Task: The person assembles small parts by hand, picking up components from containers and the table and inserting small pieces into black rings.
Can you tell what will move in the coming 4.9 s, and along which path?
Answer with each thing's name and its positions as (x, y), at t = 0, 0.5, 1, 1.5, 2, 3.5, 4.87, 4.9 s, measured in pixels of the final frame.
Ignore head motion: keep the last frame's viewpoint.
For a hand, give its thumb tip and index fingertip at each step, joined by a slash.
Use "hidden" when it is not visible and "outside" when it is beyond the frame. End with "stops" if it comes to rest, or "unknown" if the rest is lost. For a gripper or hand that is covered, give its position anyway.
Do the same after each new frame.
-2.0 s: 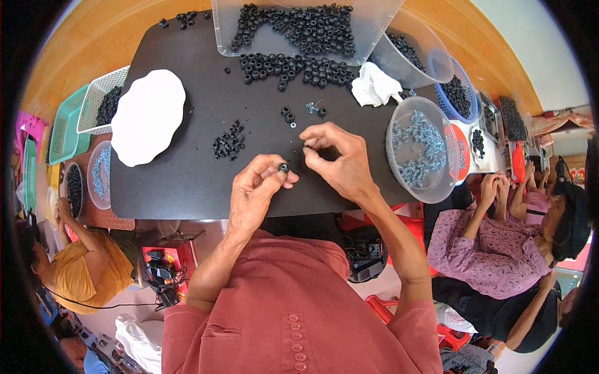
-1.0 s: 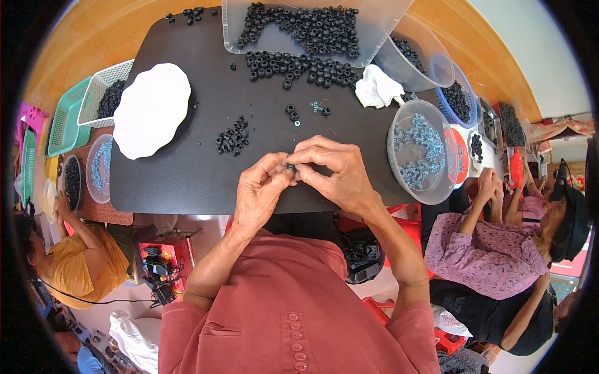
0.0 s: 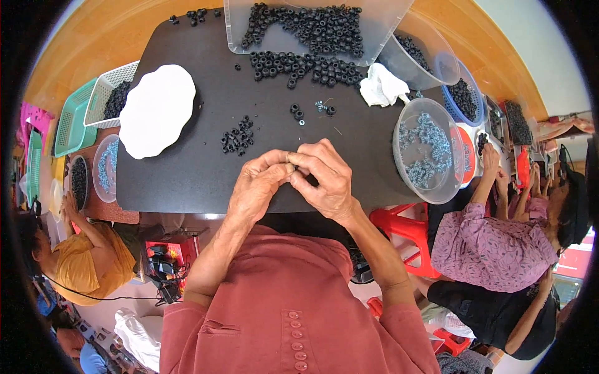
bunch of small blue washers: (321, 106) (321, 106) (321, 106) (321, 106) (314, 111) (313, 128) hidden hidden
left hand: (286, 165)/(297, 161) (285, 156)/(295, 154) (281, 165)/(290, 160) (285, 171)/(291, 162) (285, 170)/(289, 161) (307, 133)/(308, 123) (310, 115)/(311, 105) (309, 118)/(310, 108)
right hand: (294, 173)/(293, 154) (295, 162)/(295, 146) (430, 57)/(438, 50) (326, 109)/(321, 100) (323, 112)/(315, 103) (318, 131)/(314, 125) (336, 111)/(336, 100) (335, 111)/(335, 99)

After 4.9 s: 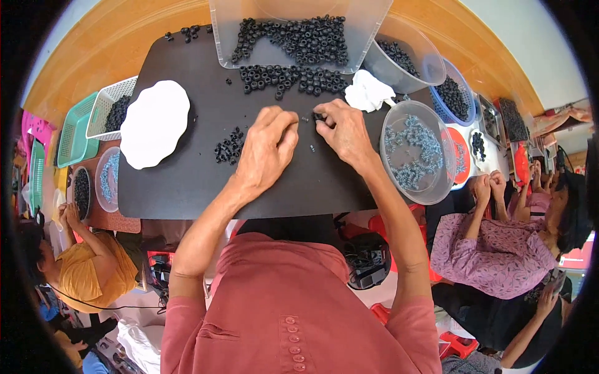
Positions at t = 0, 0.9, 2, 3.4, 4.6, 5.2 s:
black ring: (317, 117) (290, 163) (284, 152) (276, 159) (275, 170) (265, 165)
small black insert: hidden hidden hidden hidden (245, 127) (290, 156)
left hand: (294, 129)/(294, 119) (282, 163)/(291, 157) (278, 156)/(284, 149) (278, 166)/(282, 159) (279, 179)/(282, 168) (265, 170)/(269, 162)
right hand: (321, 120)/(321, 109) (320, 123)/(317, 114) (290, 146)/(289, 142) (285, 158)/(282, 152) (253, 127)/(245, 123) (296, 161)/(290, 152)

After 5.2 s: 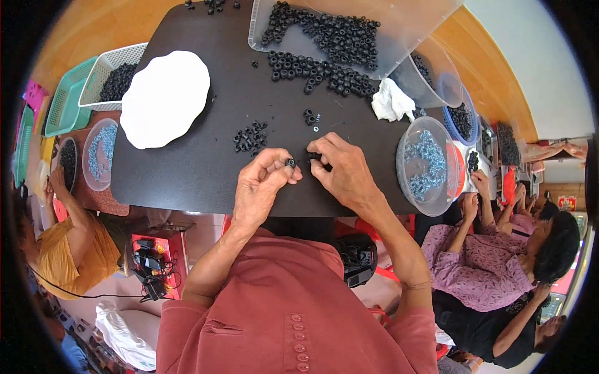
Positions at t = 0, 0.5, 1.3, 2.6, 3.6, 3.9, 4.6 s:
black ring: (290, 164) (294, 164) (299, 162) (312, 164) hidden hidden hidden
black ring: (311, 120) (311, 120) (311, 120) (311, 120) (311, 120) (313, 126) (312, 152)
left hand: (287, 168)/(292, 161) (290, 168)/(294, 161) (296, 170)/(297, 164) (304, 164)/(312, 159) (297, 166)/(305, 166) (301, 168)/(308, 167) (307, 160)/(310, 146)
right hand: (317, 162)/(313, 151) (314, 156)/(311, 147) (309, 164)/(306, 155) (309, 172)/(313, 156) (365, 103)/(367, 89) (309, 130)/(312, 121) (321, 163)/(320, 156)

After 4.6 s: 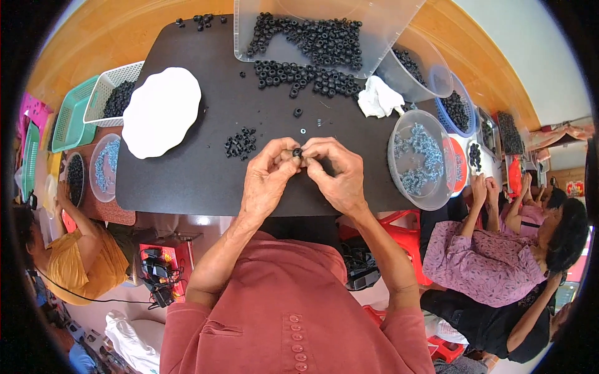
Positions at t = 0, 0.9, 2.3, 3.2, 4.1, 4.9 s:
black ring: (297, 151) (297, 158) (282, 167) (282, 164) stops
left hand: (295, 161)/(297, 147) (293, 161)/(298, 157) (282, 172)/(288, 166) (281, 172)/(287, 162) (283, 168)/(285, 163) (287, 167)/(289, 161)
right hand: (308, 163)/(306, 156) (325, 123)/(326, 115) (306, 109)/(302, 103) (288, 140)/(282, 131) (294, 161)/(290, 156) (293, 160)/(288, 153)

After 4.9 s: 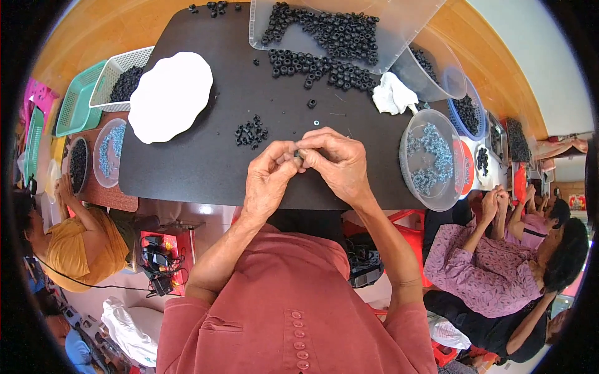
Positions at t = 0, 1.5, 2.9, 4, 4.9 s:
black ring: (298, 154) (304, 157) (313, 163) (311, 158) (320, 163)
left hand: (298, 160)/(300, 153) (304, 162)/(306, 159) (307, 165)/(313, 161) (307, 167)/(307, 155) (311, 166)/(318, 161)
right hand: (305, 153)/(300, 146) (310, 159)/(306, 146) (311, 171)/(313, 152) (319, 158)/(315, 150) (318, 174)/(320, 151)

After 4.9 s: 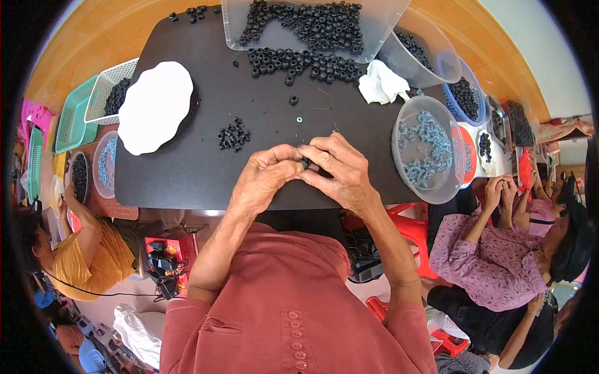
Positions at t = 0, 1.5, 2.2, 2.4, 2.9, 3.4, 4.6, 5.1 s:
black ring: (305, 162) (269, 150) (284, 157) (287, 159) (295, 168) (293, 168) (288, 143) (294, 145)
small black insert: hidden hidden hidden hidden (263, 123) (275, 120) (300, 131) (300, 142)
left hand: (296, 165)/(304, 159) (266, 154)/(272, 150) (280, 164)/(284, 156) (283, 165)/(288, 157) (291, 178)/(292, 166) (289, 176)/(293, 166) (287, 147)/(290, 141) (292, 152)/(295, 149)
right hand: (305, 173)/(303, 149) (297, 233)/(292, 220) (303, 168)/(297, 161) (318, 105)/(312, 99) (270, 125)/(263, 118) (284, 123)/(275, 115) (302, 137)/(295, 128) (308, 142)/(302, 137)

